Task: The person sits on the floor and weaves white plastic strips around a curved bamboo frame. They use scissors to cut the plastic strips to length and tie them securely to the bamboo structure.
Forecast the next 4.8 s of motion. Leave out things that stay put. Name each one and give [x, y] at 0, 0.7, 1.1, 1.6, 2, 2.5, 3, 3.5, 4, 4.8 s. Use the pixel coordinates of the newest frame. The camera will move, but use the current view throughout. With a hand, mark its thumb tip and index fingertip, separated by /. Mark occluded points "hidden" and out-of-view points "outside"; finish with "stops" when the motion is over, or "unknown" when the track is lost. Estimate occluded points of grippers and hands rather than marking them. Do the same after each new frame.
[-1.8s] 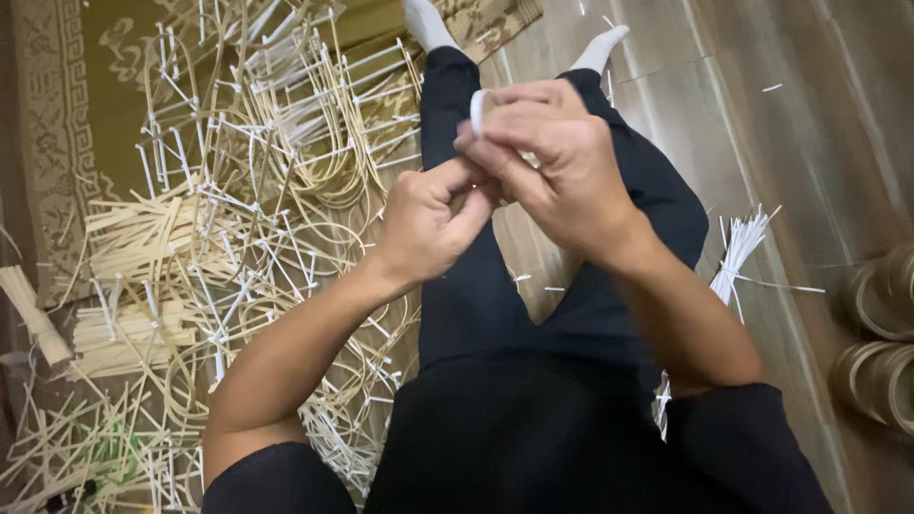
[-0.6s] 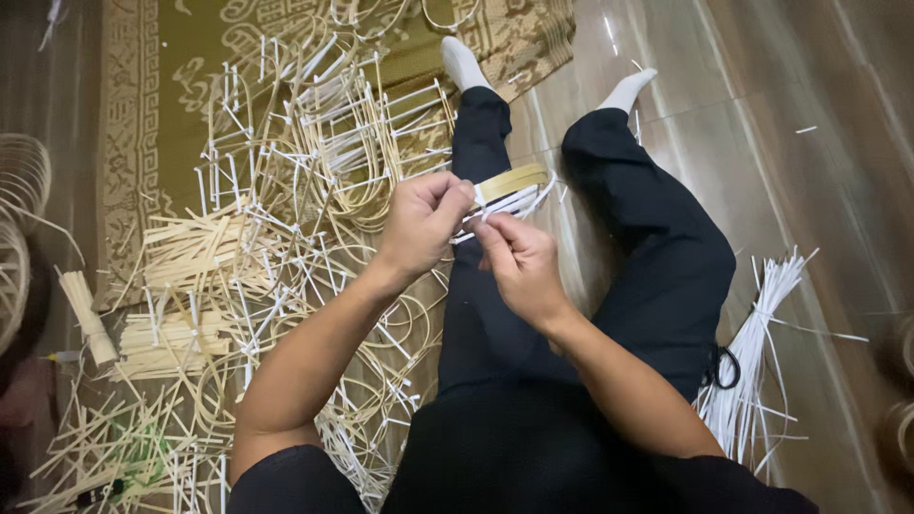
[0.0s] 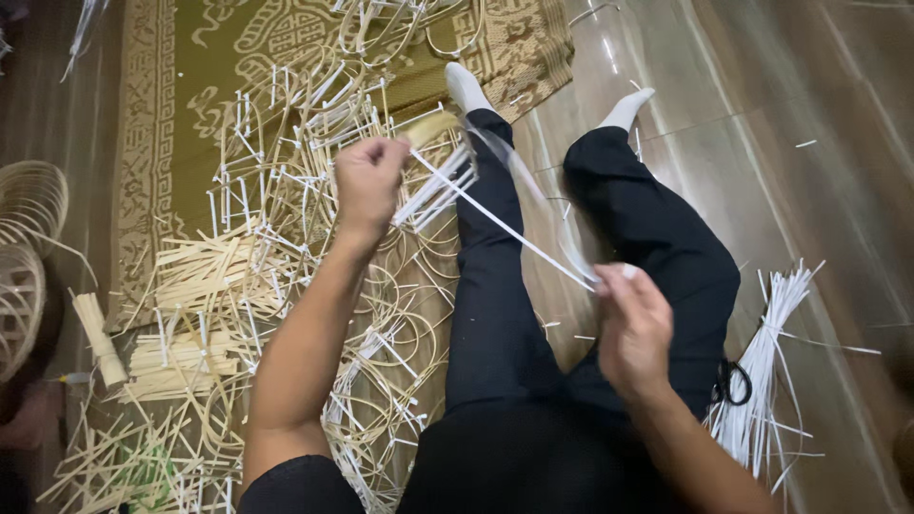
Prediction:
curved bamboo frame with white rungs: [433, 160] [502, 232] [484, 231] [521, 262] [452, 195] [440, 199] [349, 143] [394, 156] [453, 202] [339, 157]
long white plastic strip: [507, 228] [472, 324] [476, 275] [479, 215] [461, 227] [482, 255] [493, 284] [465, 271] [462, 274] [526, 331]
left hand: [403, 139]/[409, 164] [467, 238]/[466, 257] [451, 238]/[451, 263] [489, 265]/[497, 286] [489, 271]/[489, 271] [430, 223]/[440, 223] [433, 233]/[430, 230] [421, 235]/[421, 235] [401, 208]/[409, 232] [282, 127]/[288, 149]
right hand: [615, 277]/[601, 272] [533, 300]/[528, 271] [487, 290]/[474, 304] [471, 176]/[458, 181] [522, 297]/[521, 258] [510, 285]/[517, 273] [519, 323]/[544, 340] [489, 298]/[505, 308] [486, 311]/[493, 316] [615, 347]/[623, 338]

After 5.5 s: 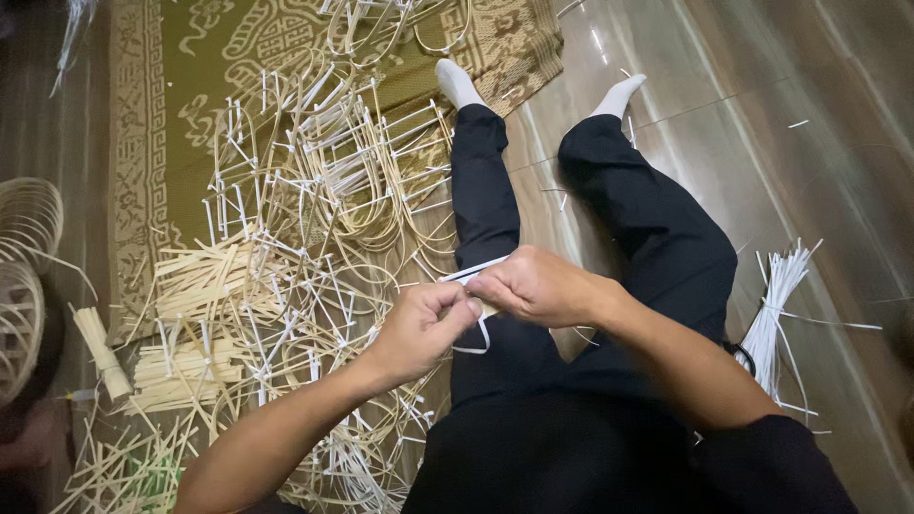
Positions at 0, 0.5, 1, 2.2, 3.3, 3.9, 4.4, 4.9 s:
curved bamboo frame with white rungs: [478, 286] [478, 290] [452, 232] [456, 229] [446, 253] [459, 231] [441, 236] [456, 217]
long white plastic strip: [483, 337] [486, 344] [441, 249] [428, 240] [547, 294] [423, 241] [536, 233] [603, 273]
left hand: [478, 306]/[465, 330] [475, 308]/[471, 335] [423, 209]/[419, 235] [407, 228]/[416, 250] [441, 252]/[457, 266] [413, 222]/[409, 240] [388, 203]/[380, 221] [411, 214]/[403, 231]
right hand: [474, 288]/[488, 299] [473, 292]/[500, 305] [472, 227]/[461, 217] [444, 250]/[440, 266] [414, 223]/[416, 218] [438, 289]/[432, 280] [543, 330]/[543, 289] [431, 244]/[431, 232]

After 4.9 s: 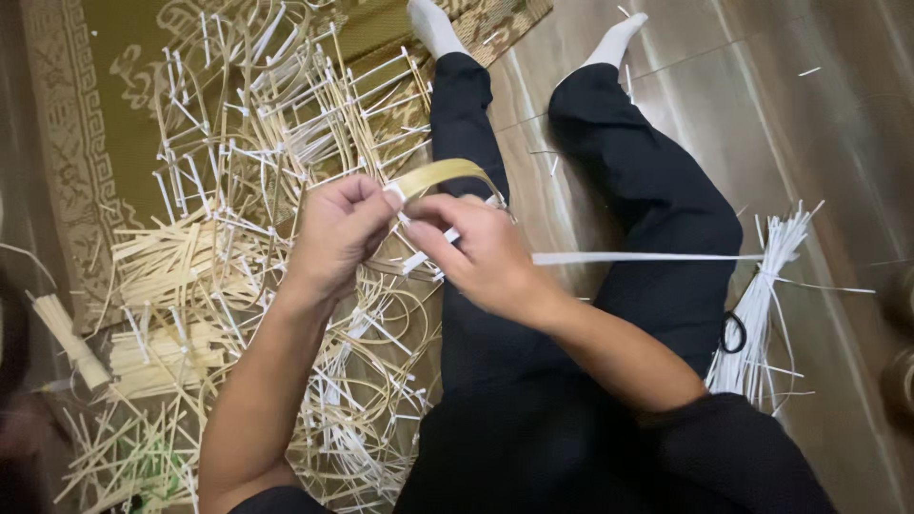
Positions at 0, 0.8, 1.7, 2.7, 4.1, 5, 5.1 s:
curved bamboo frame with white rungs: [446, 193] [450, 208] [453, 218] [450, 210] [455, 237] [450, 221] [448, 219]
long white plastic strip: [614, 257] [388, 186] [419, 232] [515, 309] [468, 255] [458, 147] [474, 155]
left hand: [393, 192]/[386, 211] [396, 213]/[410, 227] [390, 212]/[396, 230] [421, 194]/[412, 209] [442, 213]/[459, 225] [427, 197]/[440, 210] [428, 196]/[440, 208]
right hand: [418, 230]/[417, 213] [389, 185]/[396, 178] [432, 276]/[440, 261] [499, 233]/[492, 206] [442, 204]/[429, 171] [491, 188]/[485, 192] [478, 194]/[474, 194]

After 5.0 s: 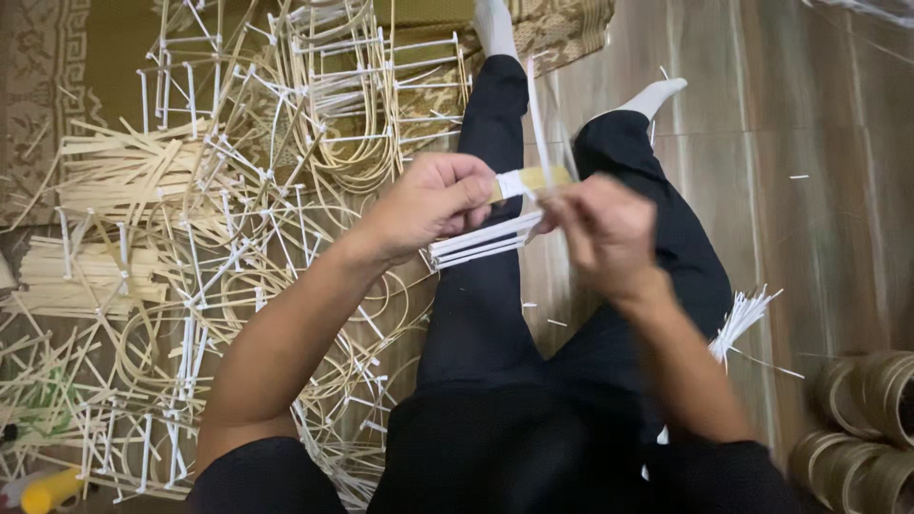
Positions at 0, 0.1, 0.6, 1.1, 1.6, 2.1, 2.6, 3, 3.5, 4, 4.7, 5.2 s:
curved bamboo frame with white rungs: [503, 211] [501, 209] [533, 188] [526, 187] [538, 182] [535, 179] [539, 190] [532, 192] [537, 197] [547, 197] [541, 194] [530, 201]
long white plastic strip: [543, 143] [554, 155] [595, 163] [616, 198] [527, 180] [609, 102] [546, 119] [610, 104] [628, 134] [618, 202] [605, 179] [501, 279]
left hand: [489, 181]/[496, 198] [490, 181]/[496, 196] [536, 203]/[519, 174] [525, 174]/[511, 153] [538, 185]/[525, 158] [543, 184]/[532, 155] [546, 198]/[543, 164] [545, 194]/[545, 161] [516, 191]/[515, 197] [520, 190]/[517, 216] [514, 193]/[518, 205] [512, 194]/[504, 171]
right hand: [562, 191]/[554, 194] [545, 193]/[541, 192] [544, 200]/[541, 201] [646, 222]/[649, 197] [535, 144]/[513, 130] [555, 166]/[616, 96] [554, 159]/[553, 139] [576, 159]/[580, 157] [565, 206]/[569, 199] [535, 252]/[533, 251] [520, 243]/[524, 239] [486, 329]/[478, 317]

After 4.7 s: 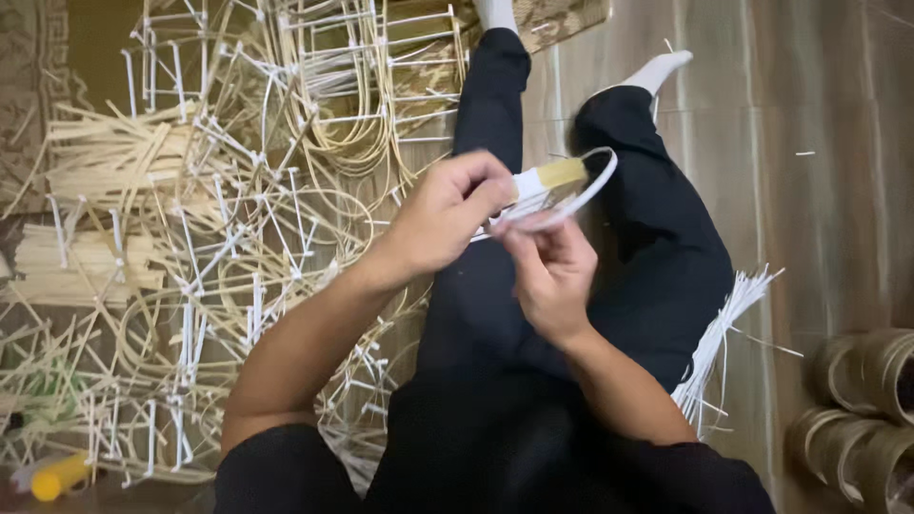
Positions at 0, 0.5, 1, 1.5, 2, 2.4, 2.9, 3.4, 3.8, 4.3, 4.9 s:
curved bamboo frame with white rungs: [537, 190] [526, 198] [552, 222] [515, 203] [519, 217] [533, 202] [543, 206] [554, 217] [535, 196] [562, 235] [557, 237]
long white plastic strip: [603, 174] [495, 275] [488, 333] [541, 102] [561, 82] [606, 165] [593, 296] [615, 348] [569, 233] [849, 369] [830, 325]
left hand: [509, 189]/[514, 200] [508, 190]/[500, 166] [536, 230]/[533, 198] [520, 213]/[492, 177] [543, 220]/[532, 187] [526, 204]/[513, 179] [530, 216]/[521, 191] [549, 221]/[537, 199] [525, 205]/[509, 181] [546, 244]/[540, 217] [541, 251]/[537, 222]
right hand: [516, 240]/[519, 236] [481, 325]/[473, 313] [520, 175]/[492, 143] [536, 202]/[556, 114] [541, 184]/[570, 107] [606, 233]/[628, 161] [652, 217]/[701, 144] [581, 250]/[590, 202] [605, 261]/[616, 211] [699, 180]/[697, 169] [637, 176]/[668, 143]

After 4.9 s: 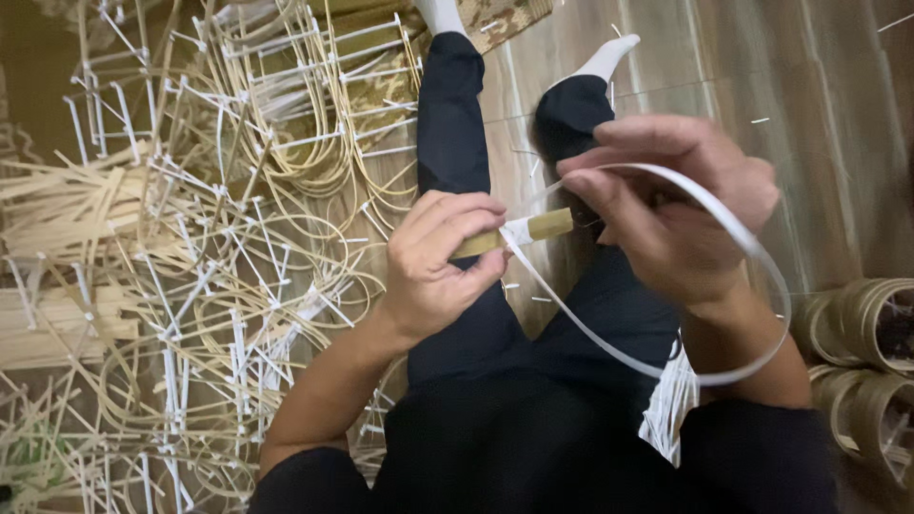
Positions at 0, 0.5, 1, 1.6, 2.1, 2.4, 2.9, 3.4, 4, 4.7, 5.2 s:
curved bamboo frame with white rungs: [517, 233] [513, 237] [482, 227] [504, 223] [504, 224] [511, 223] [510, 224] [514, 225] [503, 215] [510, 223] [516, 223]
long white plastic strip: [778, 293] [786, 290] [796, 270] [690, 369] [671, 389] [661, 414] [667, 437] [618, 444] [600, 410] [611, 427] [627, 450]
left hand: [504, 248]/[495, 221] [501, 251]/[493, 226] [485, 235]/[478, 210] [496, 239]/[488, 212] [496, 237]/[486, 213] [505, 235]/[495, 210] [502, 234]/[493, 211] [507, 240]/[499, 215] [491, 228]/[483, 202] [503, 234]/[495, 210] [507, 234]/[499, 211]
right hand: [584, 167]/[609, 130] [579, 160]/[613, 99] [524, 220]/[537, 186] [517, 242]/[537, 238] [522, 244]/[538, 241] [521, 236]/[534, 237] [525, 257]/[572, 215] [525, 247]/[555, 233] [519, 241]/[542, 230] [522, 235]/[547, 230] [528, 238]/[575, 230]

